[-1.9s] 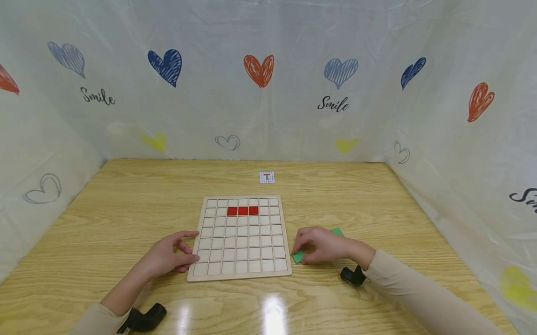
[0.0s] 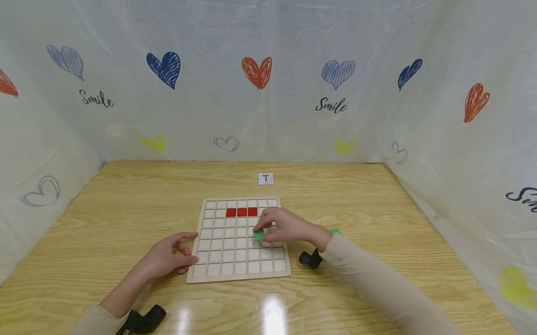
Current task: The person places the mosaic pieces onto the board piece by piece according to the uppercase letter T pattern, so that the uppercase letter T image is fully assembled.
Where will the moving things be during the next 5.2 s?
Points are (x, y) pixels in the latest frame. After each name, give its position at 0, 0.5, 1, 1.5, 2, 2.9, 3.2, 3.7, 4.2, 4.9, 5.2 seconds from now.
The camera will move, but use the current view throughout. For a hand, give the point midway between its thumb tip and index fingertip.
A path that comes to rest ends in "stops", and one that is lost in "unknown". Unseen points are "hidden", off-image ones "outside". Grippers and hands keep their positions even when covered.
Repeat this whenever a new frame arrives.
green square mosaic tile: (259, 235) (251, 228) (246, 223) stops
right hand: (254, 240) (246, 232) (241, 225) (236, 221) (236, 224) (238, 224) (241, 225) (250, 230) (263, 230) (282, 229) (290, 231)

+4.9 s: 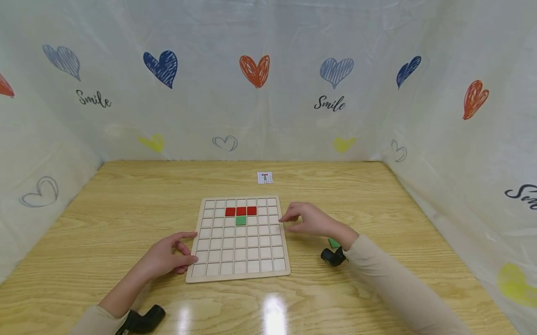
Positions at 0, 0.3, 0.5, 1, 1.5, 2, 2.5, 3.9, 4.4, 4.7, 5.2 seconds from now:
green square mosaic tile: (335, 231) (335, 231) (335, 231) (335, 231) (335, 231) (335, 232) (334, 231) (310, 225) (298, 224) (292, 223) (280, 222)
right hand: (281, 228) (289, 230) (295, 230) (307, 232) (319, 232) (332, 234) (334, 236) (307, 228) (295, 228) (288, 227) (277, 226)

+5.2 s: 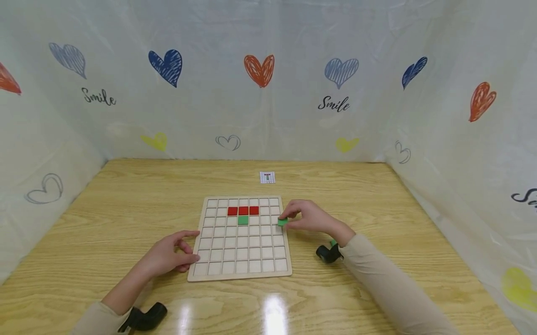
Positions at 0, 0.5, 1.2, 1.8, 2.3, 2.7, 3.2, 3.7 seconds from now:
green square mosaic tile: (283, 222) (272, 221) (257, 223) (244, 226) stops
right hand: (279, 226) (269, 226) (253, 227) (239, 231) (237, 233) (237, 235) (237, 234) (241, 232)

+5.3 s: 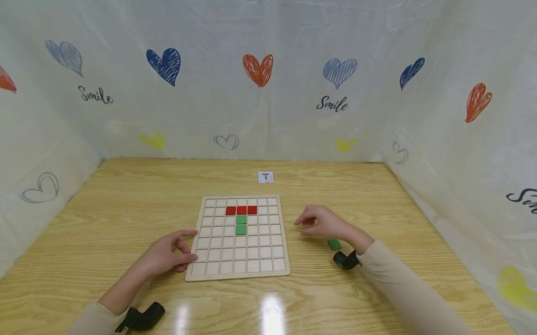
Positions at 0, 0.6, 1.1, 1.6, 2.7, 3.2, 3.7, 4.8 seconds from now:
green square mosaic tile: (335, 244) (335, 244) (335, 244) (335, 244) (314, 238) (301, 235) (286, 233) (256, 233)
right hand: (296, 232) (310, 238) (323, 245) (334, 253) (313, 244) (300, 240) (285, 239) (253, 238)

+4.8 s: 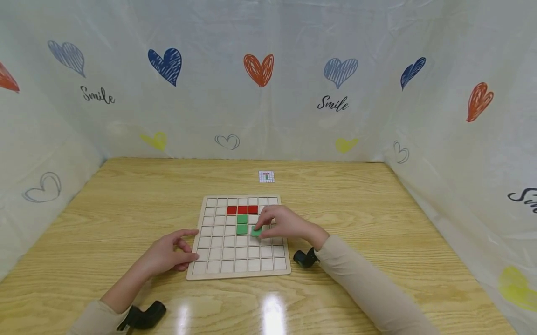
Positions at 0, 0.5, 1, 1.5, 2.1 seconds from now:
green square mosaic tile: (257, 233) (245, 236) (241, 240) stops
right hand: (254, 237) (241, 241) (237, 246) (237, 246) (266, 240)

